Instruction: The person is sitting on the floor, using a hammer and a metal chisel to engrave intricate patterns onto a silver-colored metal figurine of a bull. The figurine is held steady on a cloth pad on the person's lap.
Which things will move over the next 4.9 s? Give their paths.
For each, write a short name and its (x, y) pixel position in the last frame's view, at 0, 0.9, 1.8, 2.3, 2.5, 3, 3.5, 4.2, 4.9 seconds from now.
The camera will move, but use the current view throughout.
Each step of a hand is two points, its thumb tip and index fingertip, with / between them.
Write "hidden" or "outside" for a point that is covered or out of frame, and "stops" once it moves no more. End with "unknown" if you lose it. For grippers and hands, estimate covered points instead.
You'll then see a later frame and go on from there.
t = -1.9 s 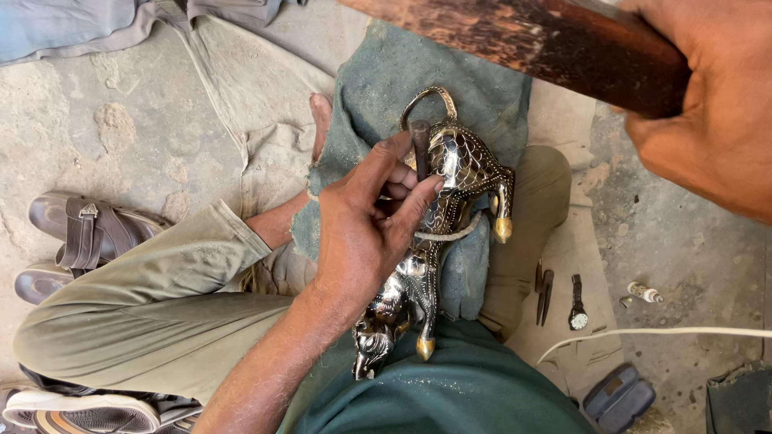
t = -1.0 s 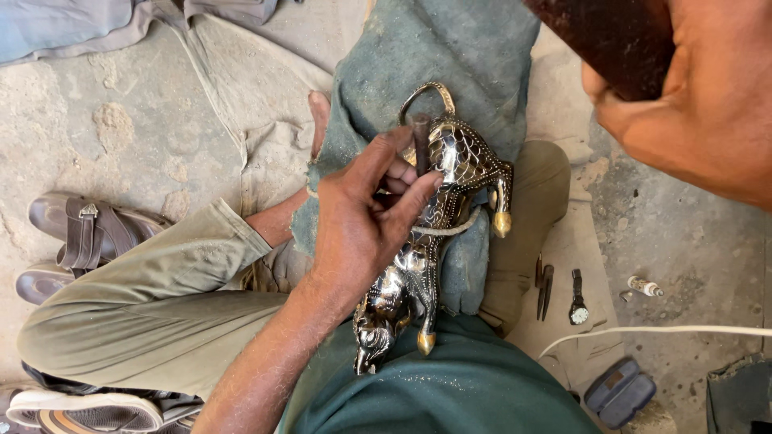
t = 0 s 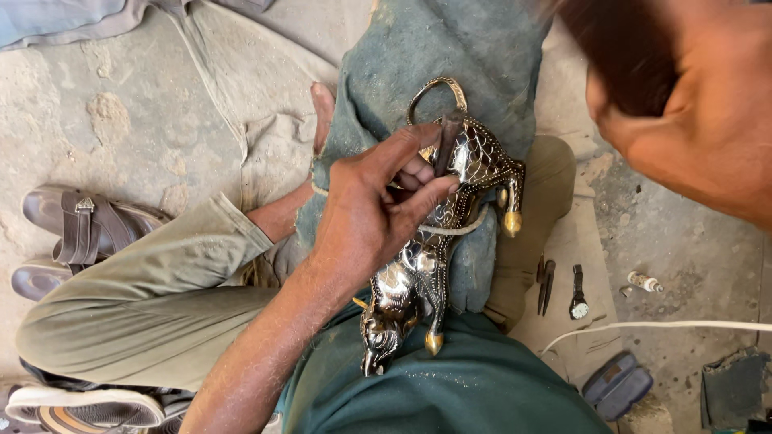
wooden mallet stick: (615, 42) (509, 87) (611, 60) (534, 117) (541, 129) (647, 90) (712, 98) (555, 102) (517, 104)
metal chisel: (445, 148) (443, 154) (444, 157) (456, 165) (460, 167) (466, 170) (467, 156) (437, 157) (434, 150)
left hand: (450, 188)/(439, 134) (450, 187)/(434, 143) (449, 196)/(440, 142) (458, 204)/(456, 146) (458, 203)/(462, 148) (459, 208)/(470, 150) (469, 199)/(469, 141) (451, 188)/(433, 140) (449, 188)/(431, 141)
right hand: (599, 88)/(591, 38) (611, 125)/(573, 78) (603, 119)/(600, 81) (638, 174)/(614, 125) (644, 185)/(616, 143) (606, 172)/(623, 130) (613, 164)/(631, 121) (670, 146)/(667, 102) (648, 165)/(623, 111)

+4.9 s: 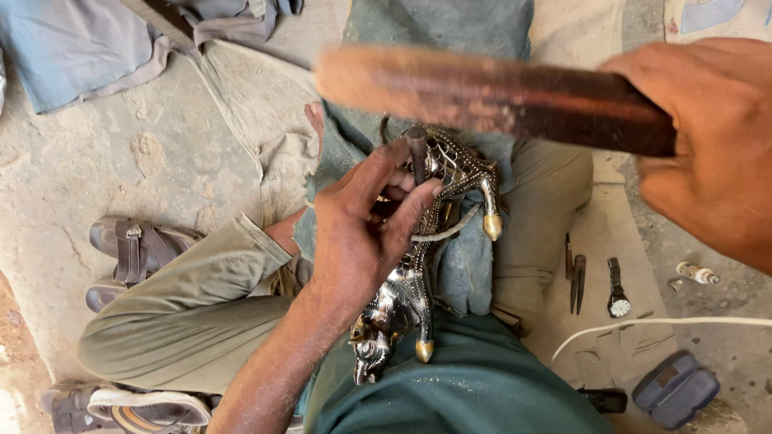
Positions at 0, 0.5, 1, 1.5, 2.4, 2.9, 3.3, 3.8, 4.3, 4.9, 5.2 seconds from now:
wooden mallet stick: (507, 99) (545, 47) (497, 70) (508, 111) (481, 76) (551, 40) (565, 45) (469, 114) (462, 102) (604, 81) (566, 177)
metal chisel: (419, 157) (422, 157) (425, 161) (428, 166) (423, 167) (428, 166) (430, 171) (432, 175) (438, 175) (304, 201) (345, 221)
left hand: (438, 193)/(416, 148) (441, 192)/(418, 149) (441, 195)/(420, 158) (441, 197)/(420, 161) (443, 196)/(418, 164) (440, 199)/(417, 159) (444, 203)/(422, 172) (444, 203)/(423, 163) (446, 206)/(426, 181) (337, 215)/(317, 209) (350, 227)/(353, 204)
right hand: (658, 150)/(621, 94) (631, 124)/(610, 79) (625, 123)/(590, 81) (632, 135)/(596, 96) (616, 124)/(589, 78) (609, 114)/(595, 72) (668, 143)/(619, 106) (596, 130)/(555, 87) (601, 129)/(578, 95) (559, 183)/(572, 149) (528, 231)/(540, 205)

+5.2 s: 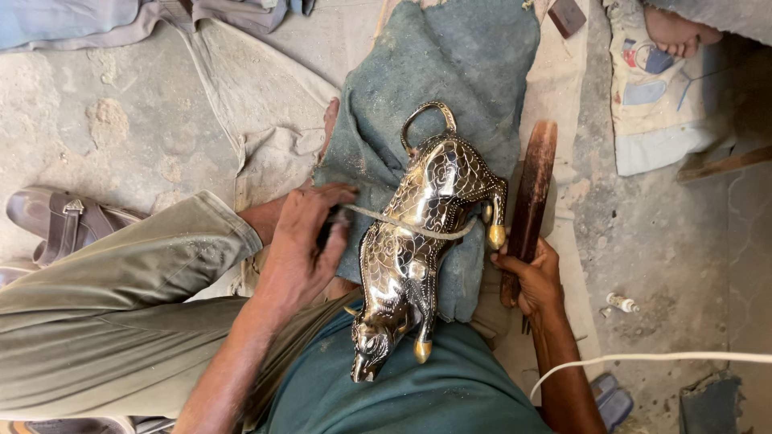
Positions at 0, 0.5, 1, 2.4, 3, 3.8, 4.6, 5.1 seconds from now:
wooden mallet stick: (530, 207) (591, 144) (582, 146) (626, 132) (714, 86) (632, 78) (727, 94) (746, 84)
metal chisel: (334, 221) (336, 225) (318, 284) (459, 110) (489, 123) (495, 121) (499, 122) (502, 121)
engraved metal bull figurine: (416, 229) (410, 227) (400, 231) (420, 229) stops
thin beige rope: (404, 225) (403, 225) (392, 237) (415, 224) stops
left hand: (338, 227)/(346, 204) (339, 234)/(342, 212) (347, 296)/(344, 265) (459, 148)/(469, 103) (483, 151)/(496, 101) (489, 153)/(507, 98) (489, 156)/(506, 102) (493, 156)/(512, 100)
right hand: (493, 252)/(504, 230) (513, 232)/(525, 202) (493, 214)/(513, 186) (572, 211)/(592, 183) (634, 163)/(660, 129) (647, 173)/(646, 144) (661, 165)/(675, 129) (670, 152)/(692, 102)

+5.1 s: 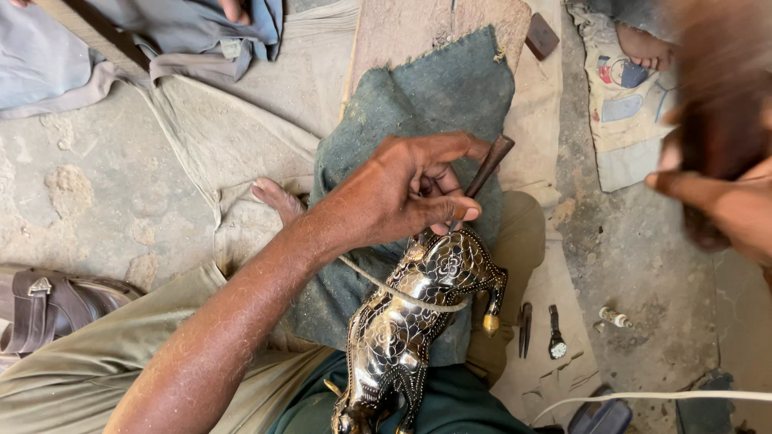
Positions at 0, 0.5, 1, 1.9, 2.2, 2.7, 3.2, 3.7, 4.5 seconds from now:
wooden mallet stick: (721, 115) (625, 120) (637, 116) (618, 218) (639, 240) (568, 251) (584, 259) (577, 268) (602, 288)
metal chisel: (482, 174) (488, 176) (491, 177) (498, 189) (507, 214) (505, 217) (504, 224) (511, 229) (513, 237)
left hand: (477, 211)/(492, 150) (482, 210)/(496, 155) (480, 212)/(496, 157) (477, 222)/(493, 167) (483, 241)/(517, 196) (482, 245)/(514, 199) (475, 248)/(507, 214) (476, 252)/(526, 216) (475, 252)/(527, 219)
right hand: (652, 180)/(670, 132) (664, 209)/(661, 185) (654, 198)/(654, 160) (532, 268)/(554, 236) (556, 290)/(574, 259) (571, 309)/(587, 285) (568, 313)/(585, 295) (559, 323)/(576, 308) (566, 318)/(580, 304)

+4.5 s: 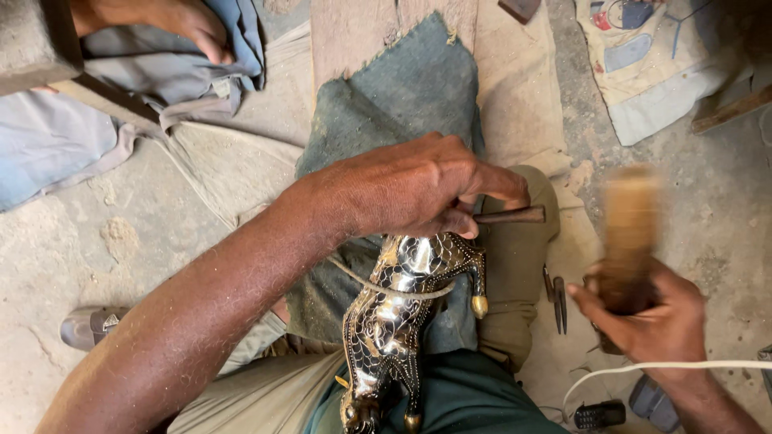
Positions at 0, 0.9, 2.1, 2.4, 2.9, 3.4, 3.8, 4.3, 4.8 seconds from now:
wooden mallet stick: (627, 253) (682, 255) (605, 192) (652, 172) (589, 194) (689, 201) (678, 180) (690, 194) (619, 213)
metal chisel: (507, 217) (509, 222) (498, 204) (503, 208) (504, 208) (506, 207) (505, 205) (505, 209) (509, 212)
left hand: (469, 238)/(519, 196) (475, 240)/(528, 205) (479, 233)/(505, 185) (481, 236)/(525, 187) (482, 235)/(520, 185) (481, 235)/(516, 187) (481, 233)/(517, 184) (481, 238)/(518, 194) (485, 237)/(531, 187)
right hand: (592, 291)/(605, 273) (581, 283)/(603, 272) (592, 237)/(607, 214) (592, 241)/(601, 218) (590, 238)/(601, 216) (603, 237)/(619, 220) (613, 240)/(627, 229) (627, 242)/(637, 239) (620, 248)/(630, 239)

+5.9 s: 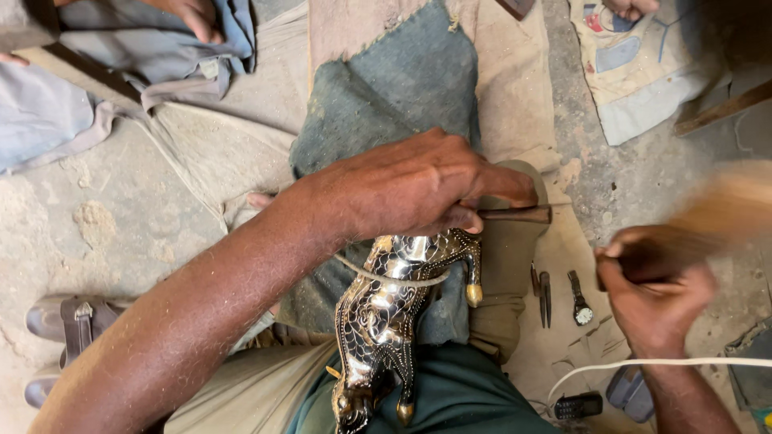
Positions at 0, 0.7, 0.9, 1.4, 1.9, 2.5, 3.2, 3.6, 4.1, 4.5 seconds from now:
wooden mallet stick: (700, 227) (595, 206) (538, 264) (658, 167) (638, 180) (649, 175) (569, 196) (576, 195) (652, 159) (649, 164)
metal chisel: (511, 215) (517, 199) (515, 196) (495, 195) stops
left hand: (479, 236)/(530, 193) (495, 221)/(544, 192) (498, 219)/(521, 187) (478, 220)/(514, 173) (481, 222)/(514, 174) (469, 221)/(514, 170) (468, 220)/(510, 172) (470, 222)/(508, 172) (462, 218)/(493, 174) (478, 219)/(517, 167)
right hand: (610, 252)/(622, 245) (548, 253)/(562, 237) (508, 282)/(516, 261) (561, 237)/(582, 221) (564, 250)/(574, 232) (558, 240)/(572, 223) (569, 245)/(580, 225) (570, 239)/(582, 219) (572, 241)/(583, 220) (580, 240)/(591, 219)

